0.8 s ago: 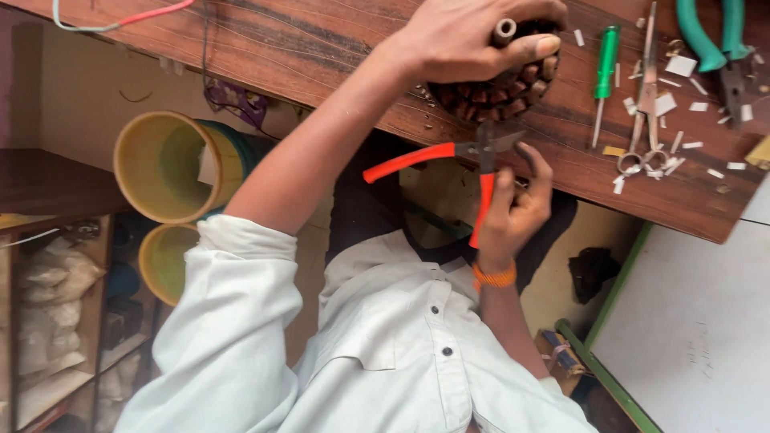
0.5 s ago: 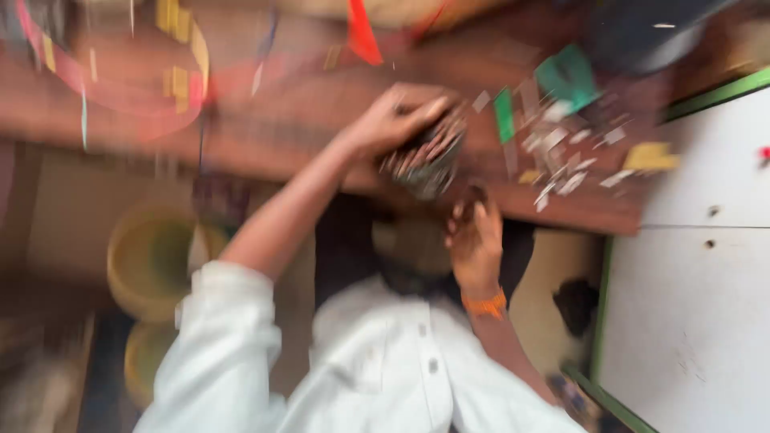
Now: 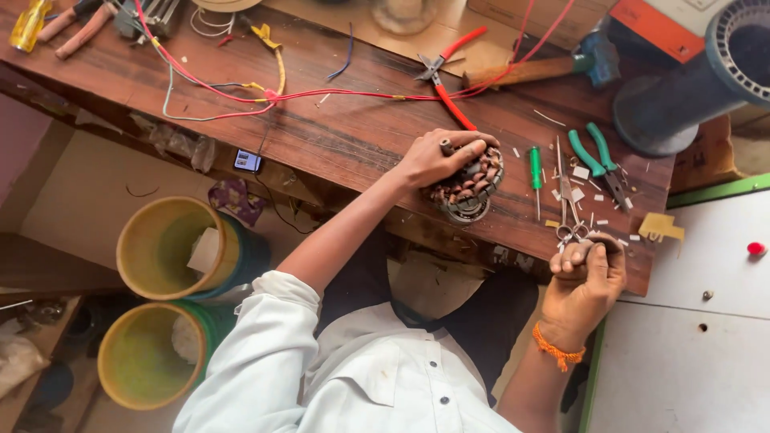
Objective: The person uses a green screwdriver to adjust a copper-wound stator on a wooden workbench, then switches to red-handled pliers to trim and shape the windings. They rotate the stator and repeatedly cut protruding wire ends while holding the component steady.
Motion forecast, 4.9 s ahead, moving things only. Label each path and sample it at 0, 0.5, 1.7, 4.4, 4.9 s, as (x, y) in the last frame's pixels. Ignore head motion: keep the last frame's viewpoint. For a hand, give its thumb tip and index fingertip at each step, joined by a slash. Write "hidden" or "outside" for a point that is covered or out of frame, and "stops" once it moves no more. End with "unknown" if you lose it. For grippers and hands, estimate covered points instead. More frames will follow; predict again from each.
red-handled cutting pliers: (445, 75) (436, 76) (502, 282) (454, 236) (461, 240)
left hand: (480, 145)/(490, 142) (476, 152)/(483, 139) (478, 172)/(499, 155) unknown
right hand: (599, 242)/(595, 238) (432, 70)/(445, 64) (511, 308)/(509, 290) (461, 252)/(464, 241) (483, 256)/(487, 238)

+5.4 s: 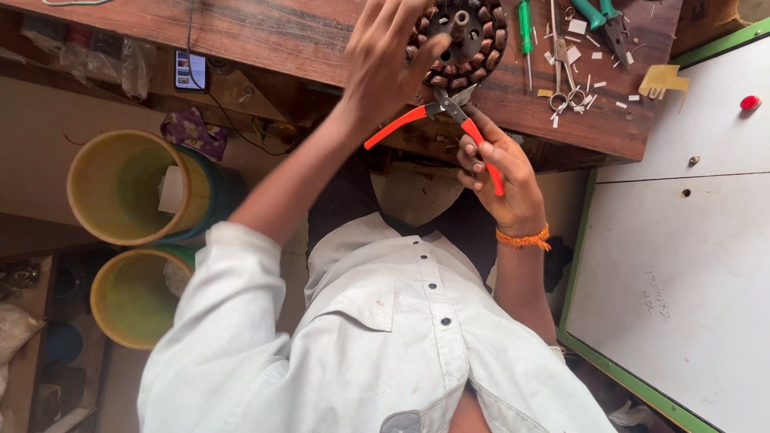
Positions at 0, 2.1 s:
copper-wound stator: (458, 38) (481, 27)
left hand: (444, 43)/(427, 2) (528, 7)/outside
right hand: (485, 144)/(462, 108) (444, 145)/(420, 128)

